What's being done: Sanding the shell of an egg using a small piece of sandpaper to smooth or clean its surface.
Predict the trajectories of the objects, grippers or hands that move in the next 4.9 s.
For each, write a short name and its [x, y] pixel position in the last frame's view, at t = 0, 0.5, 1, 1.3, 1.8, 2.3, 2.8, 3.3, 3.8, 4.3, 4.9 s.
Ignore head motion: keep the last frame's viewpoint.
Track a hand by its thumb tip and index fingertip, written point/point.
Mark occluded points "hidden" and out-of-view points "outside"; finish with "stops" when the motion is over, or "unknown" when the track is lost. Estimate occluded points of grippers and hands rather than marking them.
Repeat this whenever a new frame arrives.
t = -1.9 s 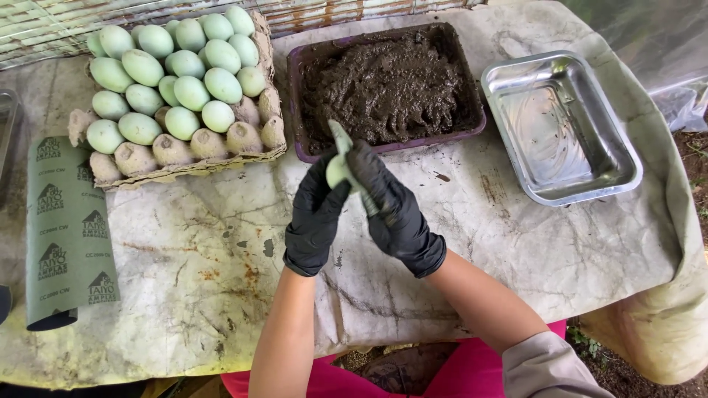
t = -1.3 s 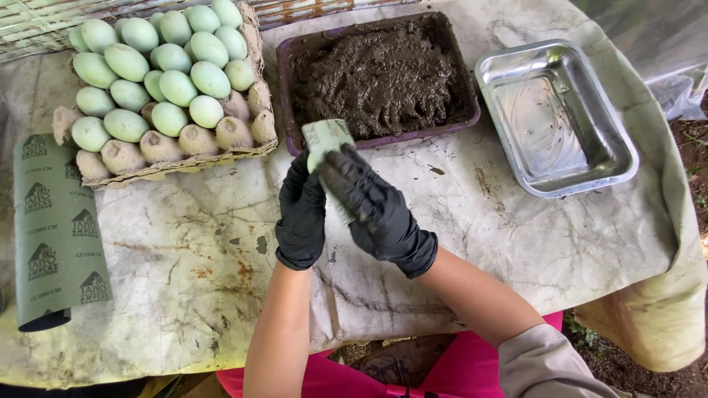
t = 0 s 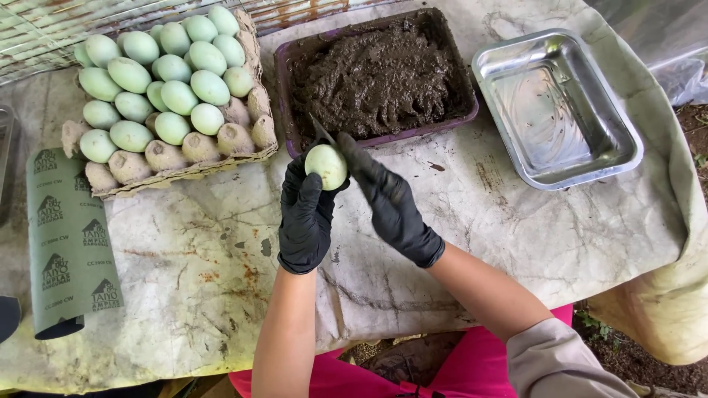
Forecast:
pale green egg: [325, 167] [319, 165] [337, 169] [337, 169] [335, 162] [334, 168] [326, 169] [309, 162] [301, 166] [317, 178] [313, 172]
small piece of sandpaper: [335, 146] [330, 164] [347, 153] [348, 154] [347, 154] [337, 134] [363, 130] [346, 142] [338, 154] [356, 183] [369, 151]
left hand: [315, 175]/[303, 152] [319, 175]/[307, 154] [331, 169]/[317, 147] [337, 165]/[320, 145] [320, 173]/[311, 146] [329, 177]/[318, 147] [319, 176]/[308, 147] [304, 169]/[287, 139] [297, 183]/[282, 143] [295, 177]/[307, 155] [299, 177]/[303, 150]
right hand: [355, 176]/[340, 148] [340, 210]/[321, 172] [356, 174]/[347, 150] [354, 197]/[336, 165] [352, 184]/[343, 150] [363, 163]/[360, 134] [351, 141]/[347, 132] [349, 155]/[353, 146] [354, 171]/[351, 159] [342, 195]/[337, 174] [374, 151]/[383, 153]

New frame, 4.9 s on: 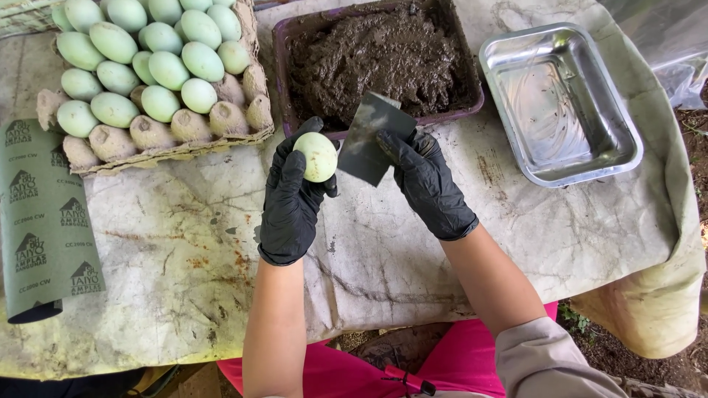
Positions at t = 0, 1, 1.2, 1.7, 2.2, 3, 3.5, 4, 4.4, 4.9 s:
pale green egg: [314, 157] [325, 158] [329, 157] [325, 151] [329, 142] [302, 142] [327, 159] [292, 144] [302, 143] [321, 152]
small piece of sandpaper: [375, 138] [348, 160] [357, 155] [365, 136] [369, 144] [331, 170] [342, 161] [333, 173] [336, 172] [342, 164]
left hand: [300, 161]/[304, 133] [308, 160]/[316, 143] [329, 161]/[318, 128] [326, 157]/[308, 127] [319, 150]/[309, 119] [295, 153]/[289, 137] [328, 159]/[320, 142] [281, 147]/[277, 128] [293, 150]/[291, 132] [323, 154]/[317, 134]
right hand: [381, 138]/[390, 140] [353, 165]/[353, 134] [350, 170]/[350, 127] [384, 153]/[386, 134] [359, 158]/[357, 130] [335, 188]/[317, 157] [343, 178]/[337, 144] [336, 188]/[322, 156] [334, 185]/[318, 154] [329, 199]/[323, 159]

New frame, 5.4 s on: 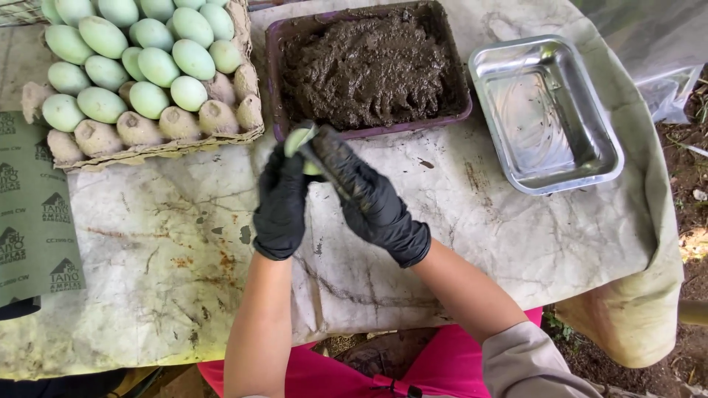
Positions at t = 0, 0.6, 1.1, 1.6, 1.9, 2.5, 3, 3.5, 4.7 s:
pale green egg: [303, 150] [308, 150] [339, 161] [304, 146] [328, 158] [305, 144] [325, 161] [291, 148] [298, 140]
small piece of sandpaper: [326, 166] [329, 164] [351, 151] [328, 167] [342, 156] [328, 168] [338, 156] [354, 149] [326, 172]
left hand: [302, 149]/[292, 131] [309, 151]/[300, 128] [347, 156]/[337, 131] [303, 143]/[300, 125] [330, 154]/[319, 134] [301, 148]/[296, 130] [323, 159]/[316, 139] [268, 150]/[277, 125] [290, 148]/[282, 120]
right hand: [322, 174]/[312, 141] [331, 185]/[322, 154] [349, 163]/[342, 129] [332, 180]/[320, 147] [336, 172]/[330, 139] [328, 176]/[315, 146] [339, 175]/[329, 135] [347, 164]/[338, 136] [329, 179]/[310, 148]

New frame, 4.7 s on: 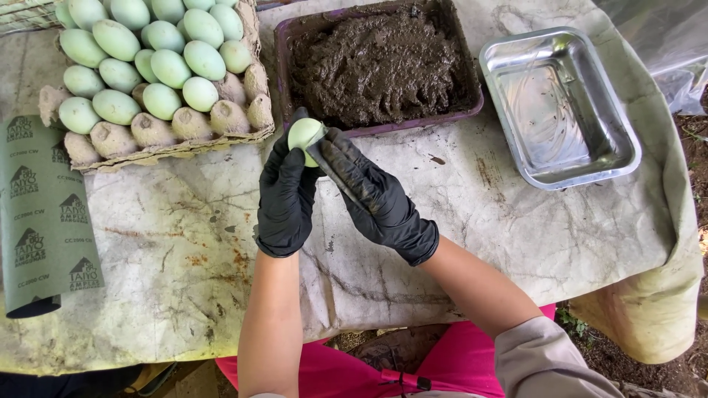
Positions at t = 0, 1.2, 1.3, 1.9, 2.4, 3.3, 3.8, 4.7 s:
pale green egg: [306, 140] [321, 147] [349, 161] [305, 142] [311, 141] [328, 153] [351, 160] [330, 150]
small piece of sandpaper: [335, 172] [339, 163] [358, 149] [331, 174] [331, 167] [346, 156] [361, 147] [348, 157]
left hand: [299, 148]/[291, 121] [317, 149]/[311, 123] [351, 167]/[344, 138] [294, 150]/[290, 129] [309, 155]/[301, 130] [323, 157]/[316, 134] [352, 162]/[342, 135] [330, 151]/[320, 125]
right hand: [338, 179]/[320, 148] [344, 177]/[335, 141] [340, 177]/[329, 142] [339, 179]/[329, 146] [329, 185]/[321, 148] [343, 170]/[340, 132] [343, 165]/[337, 126] [345, 163]/[336, 130]

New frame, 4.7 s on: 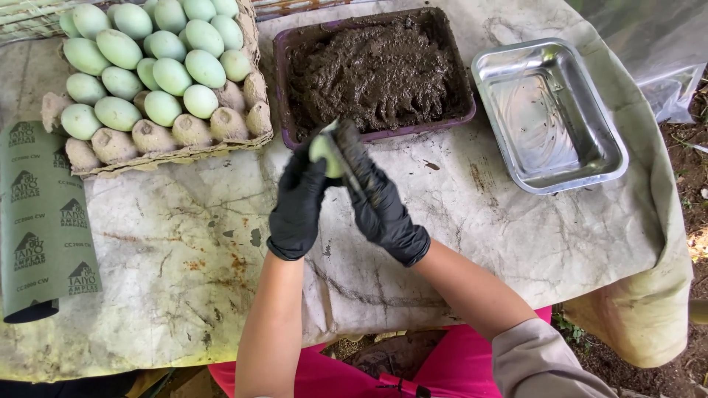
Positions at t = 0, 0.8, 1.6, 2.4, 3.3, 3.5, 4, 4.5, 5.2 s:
pale green egg: [326, 155] [322, 151] [307, 140] [322, 154] [308, 147] [331, 158] [307, 149] [343, 162] [340, 162]
small piece of sandpaper: [344, 161] [344, 161] [329, 174] [373, 129] [328, 178] [347, 158] [324, 182] [354, 151] [349, 150]
left hand: [327, 155]/[316, 130] [320, 154]/[311, 128] [304, 145]/[297, 125] [298, 156]/[317, 140] [297, 155]/[292, 126] [336, 162]/[324, 130] [308, 159]/[294, 126] [353, 169]/[334, 134] [351, 168]/[329, 133]
right hand: [341, 168]/[332, 135] [338, 170]/[328, 139] [328, 189]/[316, 156] [380, 130]/[375, 110] [334, 192]/[312, 158] [350, 175]/[337, 137] [335, 192]/[314, 159] [357, 164]/[352, 132] [326, 194]/[313, 158]

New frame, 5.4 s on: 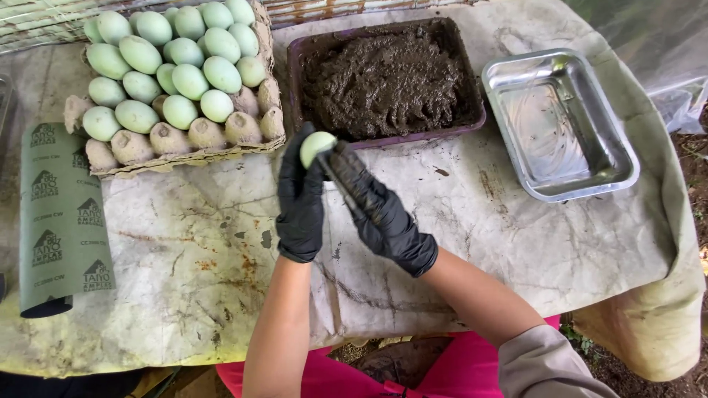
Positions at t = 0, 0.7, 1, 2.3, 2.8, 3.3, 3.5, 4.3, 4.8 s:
pale green egg: [317, 150] [316, 151] [317, 150] [322, 151] [349, 166] [327, 154] [356, 168] [346, 163] [319, 153]
small piece of sandpaper: [338, 180] [338, 180] [339, 180] [338, 177] [360, 159] [346, 170] [364, 156] [358, 156] [340, 176]
left hand: [320, 158]/[303, 129] [325, 157]/[308, 127] [318, 160]/[301, 130] [320, 160]/[320, 135] [345, 167]/[340, 148] [327, 157]/[321, 140] [362, 168]/[354, 148] [355, 163]/[343, 142] [316, 154]/[311, 141]
right hand: [335, 195]/[323, 160] [339, 182]/[327, 153] [341, 190]/[327, 163] [338, 192]/[329, 157] [356, 177]/[353, 145] [357, 173]/[350, 141] [349, 183]/[336, 151] [360, 171]/[354, 141] [360, 176]/[357, 145]

